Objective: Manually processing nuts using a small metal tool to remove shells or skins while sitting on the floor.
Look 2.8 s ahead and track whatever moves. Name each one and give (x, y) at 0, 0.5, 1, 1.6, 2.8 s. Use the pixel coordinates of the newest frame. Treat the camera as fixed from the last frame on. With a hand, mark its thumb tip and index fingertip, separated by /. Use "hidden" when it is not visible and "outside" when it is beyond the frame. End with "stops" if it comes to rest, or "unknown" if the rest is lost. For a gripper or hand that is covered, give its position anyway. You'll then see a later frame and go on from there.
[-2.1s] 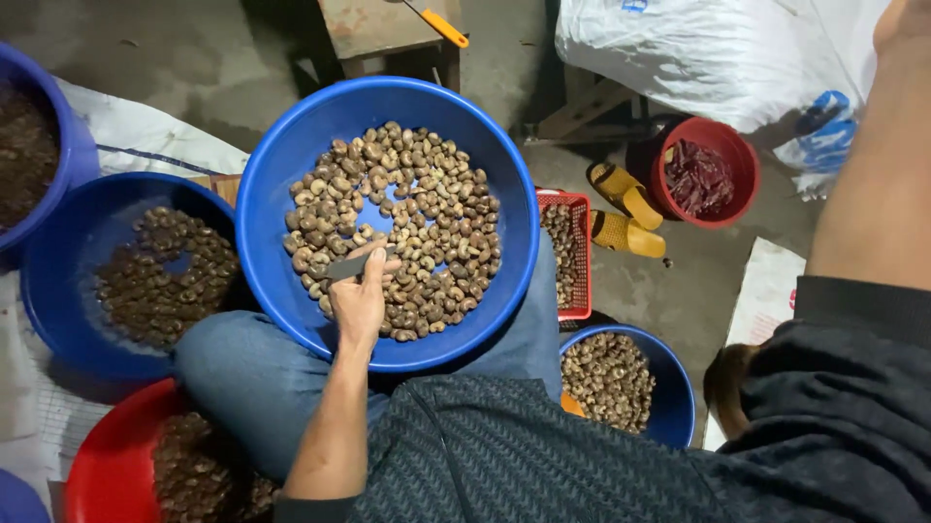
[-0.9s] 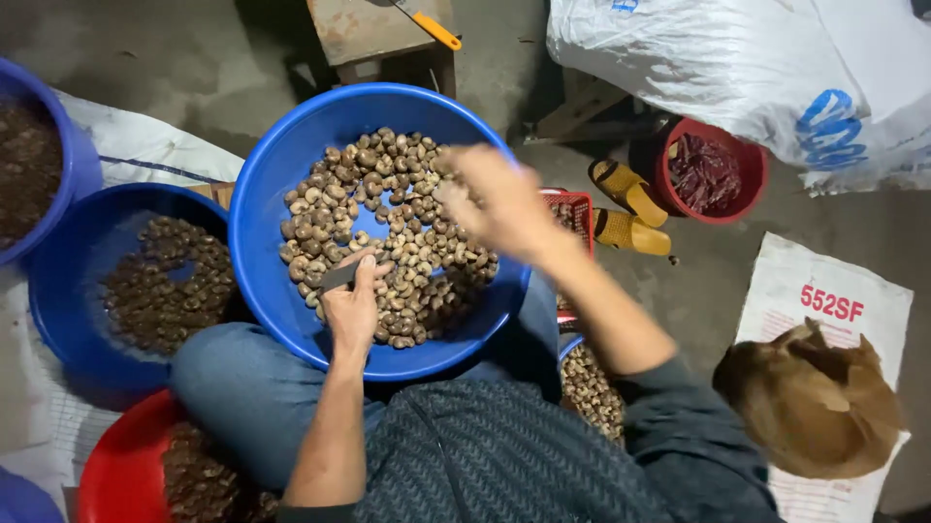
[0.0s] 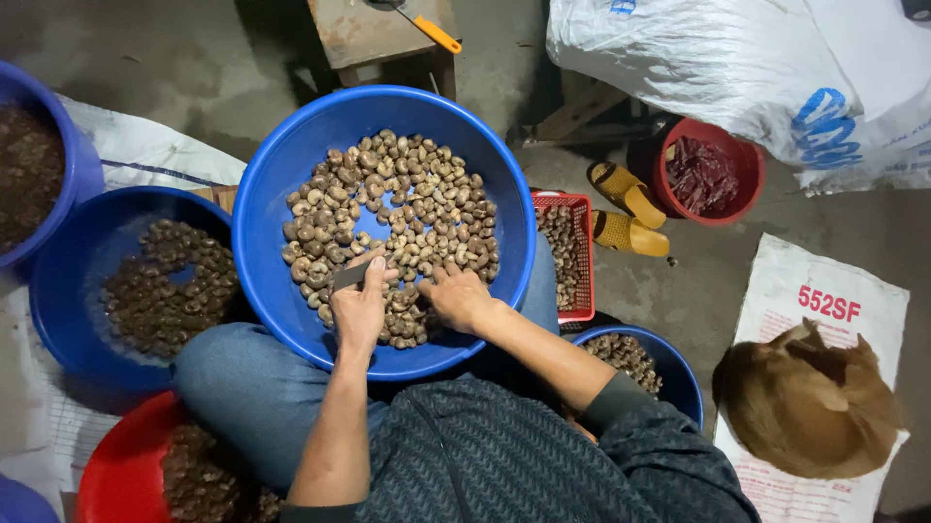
left hand: (377, 262)/(383, 254) (380, 262)/(385, 254) (380, 259)/(385, 251) (394, 257)/(403, 253) (382, 267)/(388, 264)
right hand: (432, 300)/(424, 290) (443, 310)/(433, 290) (441, 315)/(435, 295) (417, 270)/(419, 256) (600, 322)/(610, 319)

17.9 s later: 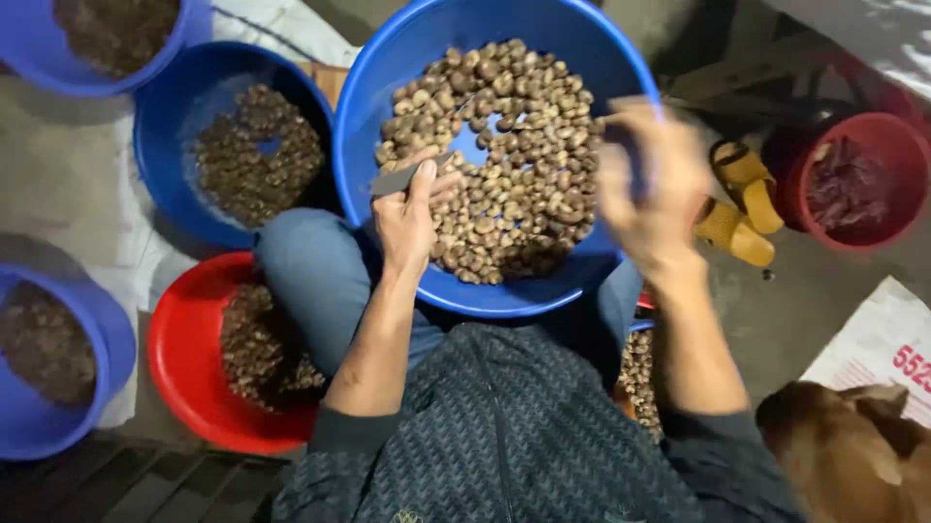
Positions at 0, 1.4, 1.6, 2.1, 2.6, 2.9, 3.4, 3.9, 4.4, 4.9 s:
small flat metal knife: (397, 180) (439, 181) (439, 183) (438, 182) (442, 182) (446, 186) (443, 186) (436, 185) (434, 188) (421, 187)
left hand: (427, 168)/(435, 155) (475, 172)/(478, 170) (480, 164)/(482, 181) (477, 162)/(483, 167) (480, 172)/(490, 166) (491, 168)/(498, 167) (485, 171)/(490, 171) (474, 164)/(488, 179) (466, 170)/(476, 179) (449, 173)/(458, 163)
right hand: (634, 139)/(654, 102) (490, 183)/(495, 172) (492, 181)/(496, 168) (502, 172)/(497, 155) (502, 177)/(491, 155) (504, 184)/(487, 159) (502, 186)/(488, 160) (558, 190)/(553, 171) (671, 332)/(680, 323) (616, 183)/(618, 155)

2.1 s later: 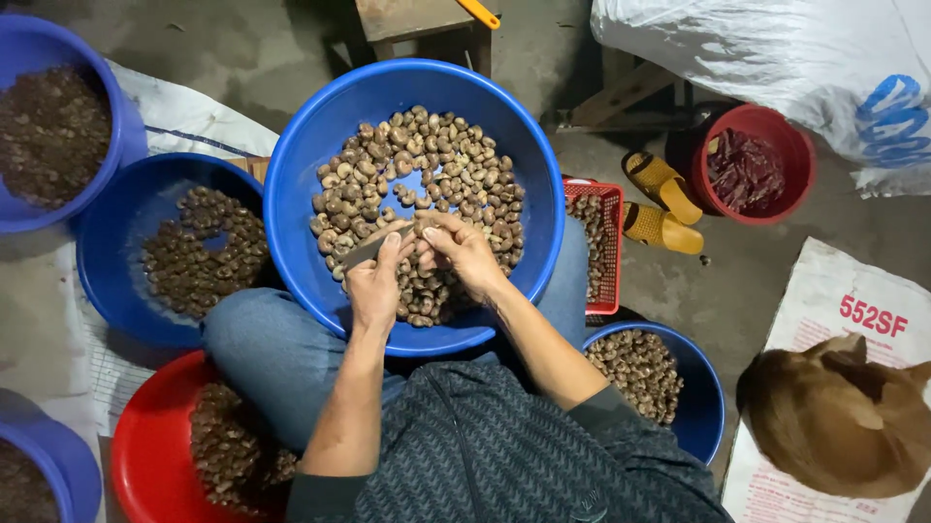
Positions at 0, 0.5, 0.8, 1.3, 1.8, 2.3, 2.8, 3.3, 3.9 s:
left hand: (395, 228)/(405, 230) (400, 236)/(411, 228) (407, 231)/(417, 228) (405, 234)/(412, 232) (392, 230)/(411, 240) (388, 237)/(402, 242) (376, 243)/(384, 231) (388, 237)/(397, 229) (403, 230)/(412, 226)
right hand: (427, 231)/(420, 217) (427, 235)/(415, 218) (431, 241)/(413, 222) (430, 242)/(413, 222) (476, 236)/(469, 220) (637, 338)/(644, 328) (527, 218)/(520, 194) (428, 203)/(425, 199) (431, 233)/(426, 219)

